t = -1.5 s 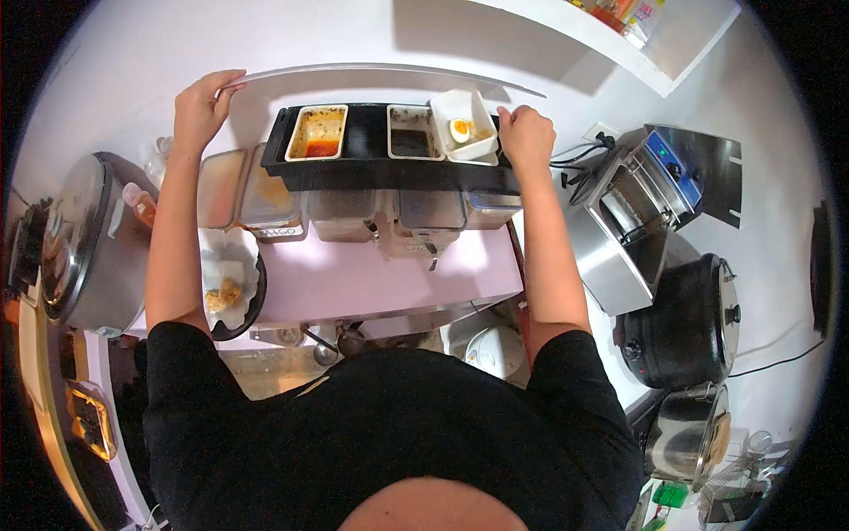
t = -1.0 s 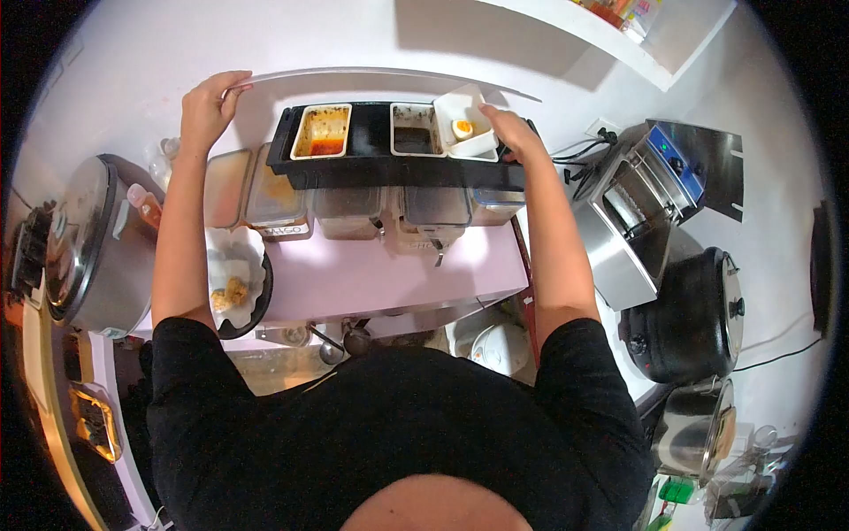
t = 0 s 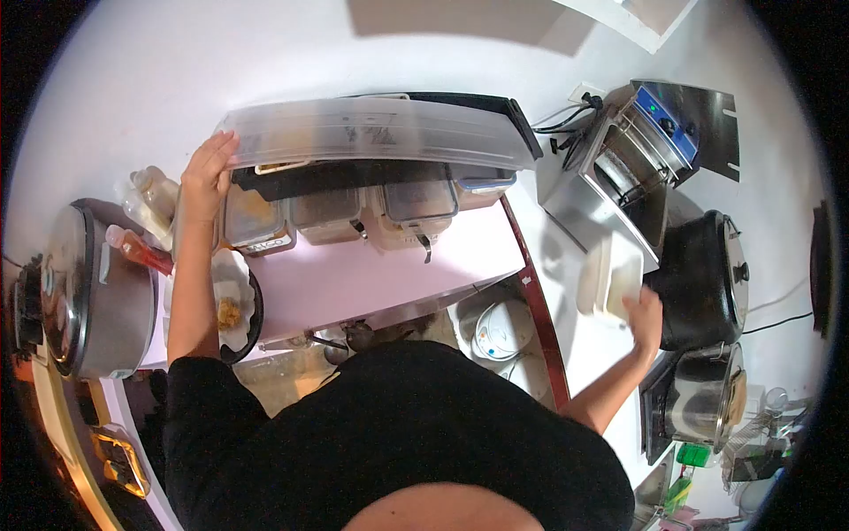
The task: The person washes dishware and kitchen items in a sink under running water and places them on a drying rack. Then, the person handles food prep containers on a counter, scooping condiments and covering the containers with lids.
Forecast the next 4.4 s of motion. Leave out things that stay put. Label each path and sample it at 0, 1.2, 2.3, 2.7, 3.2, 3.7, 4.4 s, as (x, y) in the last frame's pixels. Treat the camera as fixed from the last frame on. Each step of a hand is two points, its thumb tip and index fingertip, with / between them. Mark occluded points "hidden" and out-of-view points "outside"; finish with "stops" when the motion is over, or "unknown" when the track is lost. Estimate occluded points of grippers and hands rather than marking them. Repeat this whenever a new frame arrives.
black condiment caddy with clear lid: (378, 143) (378, 134) (88, 464) hidden hidden hidden hidden
white tub with halved egg: (612, 279) (618, 333) stops
clear lid with dark seal: (419, 198) (419, 198) (419, 198) (419, 198) (419, 198) (419, 198) (415, 177)
left hand: (222, 157)/(234, 136) (246, 139)/(248, 135) unknown
right hand: (627, 298)/(629, 295) (521, 120)/(519, 129) (65, 413)/(73, 383) unknown

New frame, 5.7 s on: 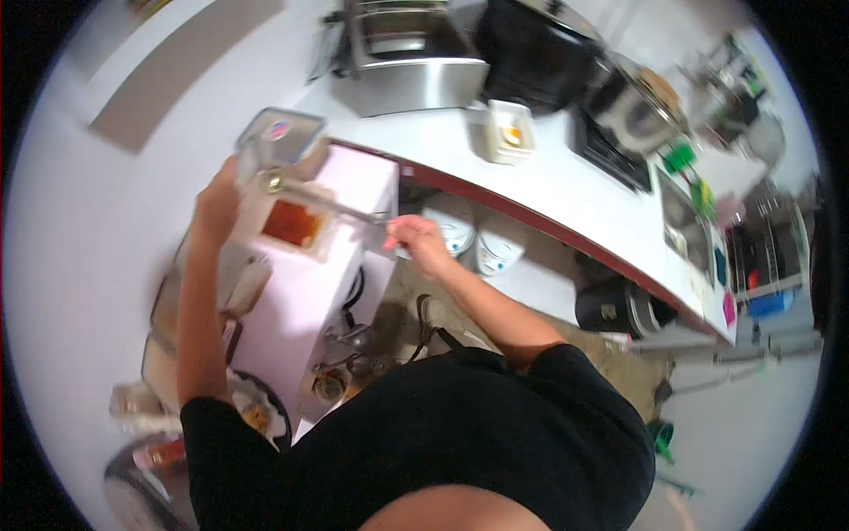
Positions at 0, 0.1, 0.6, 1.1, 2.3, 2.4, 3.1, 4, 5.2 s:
clear container of dark sauce: (292, 220) (292, 220) (292, 220) (292, 220) (306, 216) (307, 217) (314, 221) (311, 220) (294, 220)
clear lid with dark seal: (247, 170) (253, 187) (305, 196) (303, 196) (295, 211) (296, 214) (305, 218) (301, 217) (286, 212)
translucent container lid: (212, 260) (212, 260) (212, 260) (212, 260) (212, 260) (212, 260) (212, 260) (212, 260) (185, 258)
small steel ladle: (325, 203) (347, 194) (695, 249) hidden hidden hidden hidden hidden hidden
small steel ladle: hidden hidden hidden hidden (260, 260) (260, 260) (260, 260) (260, 260) (237, 264)
left hand: (225, 188)/(232, 158) (234, 194)/(241, 163) (342, 230)/(330, 207) (331, 245)/(330, 215) (301, 235)/(279, 245) (304, 235)/(281, 247) (316, 242)/(279, 256) (352, 240)/(324, 222) (207, 301)/(214, 297)
right hand: (393, 233)/(389, 232) (423, 236)/(417, 234) (691, 272)/(689, 270) (702, 236)/(705, 240) (305, 180)/(312, 178) (307, 180)/(312, 181) (309, 185)/(309, 183) (256, 216)/(255, 209) (254, 271)/(258, 271)

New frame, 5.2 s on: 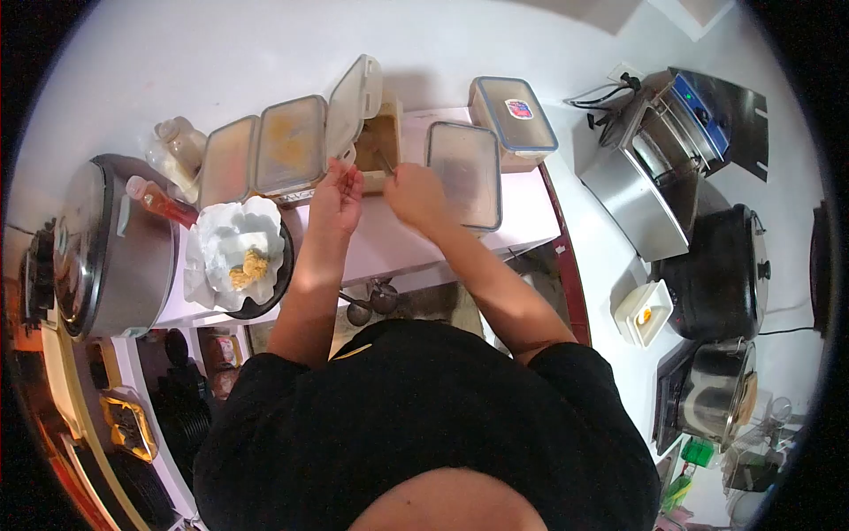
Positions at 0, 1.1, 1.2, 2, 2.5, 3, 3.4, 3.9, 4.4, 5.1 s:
clear container of dark sauce: (460, 181) (460, 181) (460, 181) (460, 181) (460, 181) (460, 181) (460, 181) (457, 183) (459, 197) (459, 209)
clear lid with dark seal: (463, 174) (463, 174) (463, 174) (463, 174) (463, 174) (463, 174) (463, 174) (460, 174) (457, 189) (458, 203)
translucent container lid: (352, 106) (341, 102) (339, 101) (326, 108) (345, 115) (388, 141) (323, 102) (353, 114) (367, 124) (367, 124)
small steel ladle: (385, 162) (382, 155) (384, 152) (403, 150) (662, 376) (630, 513) hidden hidden hidden hidden
left hand: (330, 157)/(338, 162) (321, 161)/(325, 159) (319, 161)/(323, 160) (310, 164)/(315, 160) (422, 202)/(421, 194) (458, 194)/(464, 172) (314, 131)/(327, 140) (362, 149)/(387, 172) (419, 178)/(421, 187) (421, 219)/(420, 215)
right hand: (392, 185)/(394, 187) (402, 229)/(405, 205) (406, 226)/(407, 202) (441, 202)/(423, 197) (645, 448)/(642, 434) (621, 522)/(619, 524) (663, 499)/(662, 506) (500, 177)/(490, 180) (486, 190)/(486, 194) (506, 174)/(503, 178)

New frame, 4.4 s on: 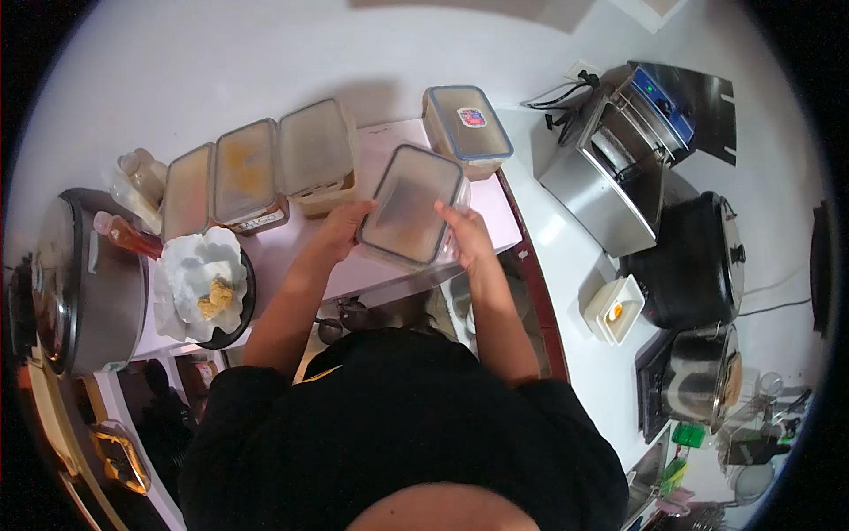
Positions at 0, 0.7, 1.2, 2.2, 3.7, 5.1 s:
clear container of dark sauce: (414, 212) (414, 225) (405, 223) (393, 209) (346, 130) (441, 217)
clear lid with dark seal: (411, 204) (412, 218) (404, 215) (478, 116) (486, 126) (486, 126)
translucent container lid: (316, 146) (316, 146) (316, 146) (307, 140) (255, 132) (297, 150)
left hand: (371, 198)/(374, 206) (374, 240)/(373, 235) (352, 229)/(350, 237) (340, 169)/(349, 152) (265, 145)/(258, 116) (296, 151)/(287, 136)
right hand: (439, 204)/(440, 208) (460, 185)/(458, 189) (466, 177)/(474, 174) (507, 90)/(515, 101) (339, 141)/(334, 145) (503, 332)/(501, 333)

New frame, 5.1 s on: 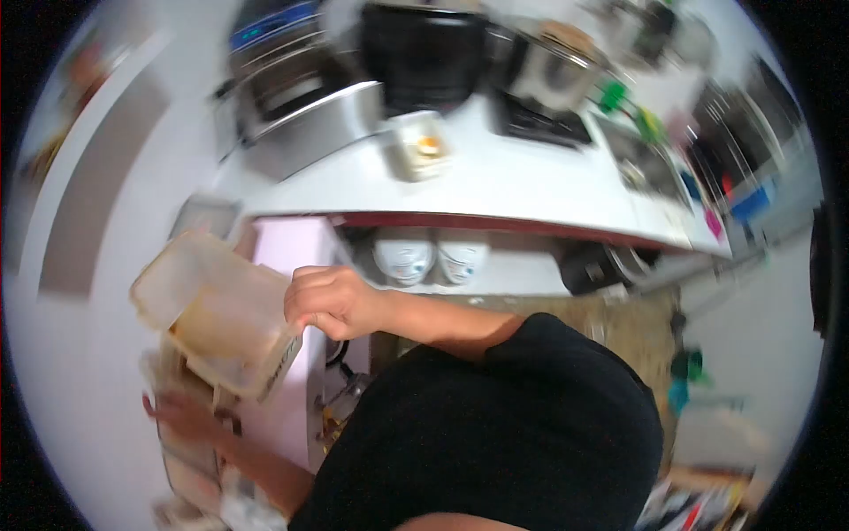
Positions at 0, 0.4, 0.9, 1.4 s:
clear container of dark sauce: (219, 316) (646, 140) (630, 159) hidden
translucent container lid: (172, 385) (200, 348) (225, 331) (191, 355)
left hand: (167, 389)/(156, 389) (216, 348)/(196, 340) (255, 348)/(226, 336) (189, 386)/(175, 380)
right hand: (308, 309)/(306, 313) (660, 186)/(658, 178) (642, 167)/(641, 170) (604, 130)/(601, 121)

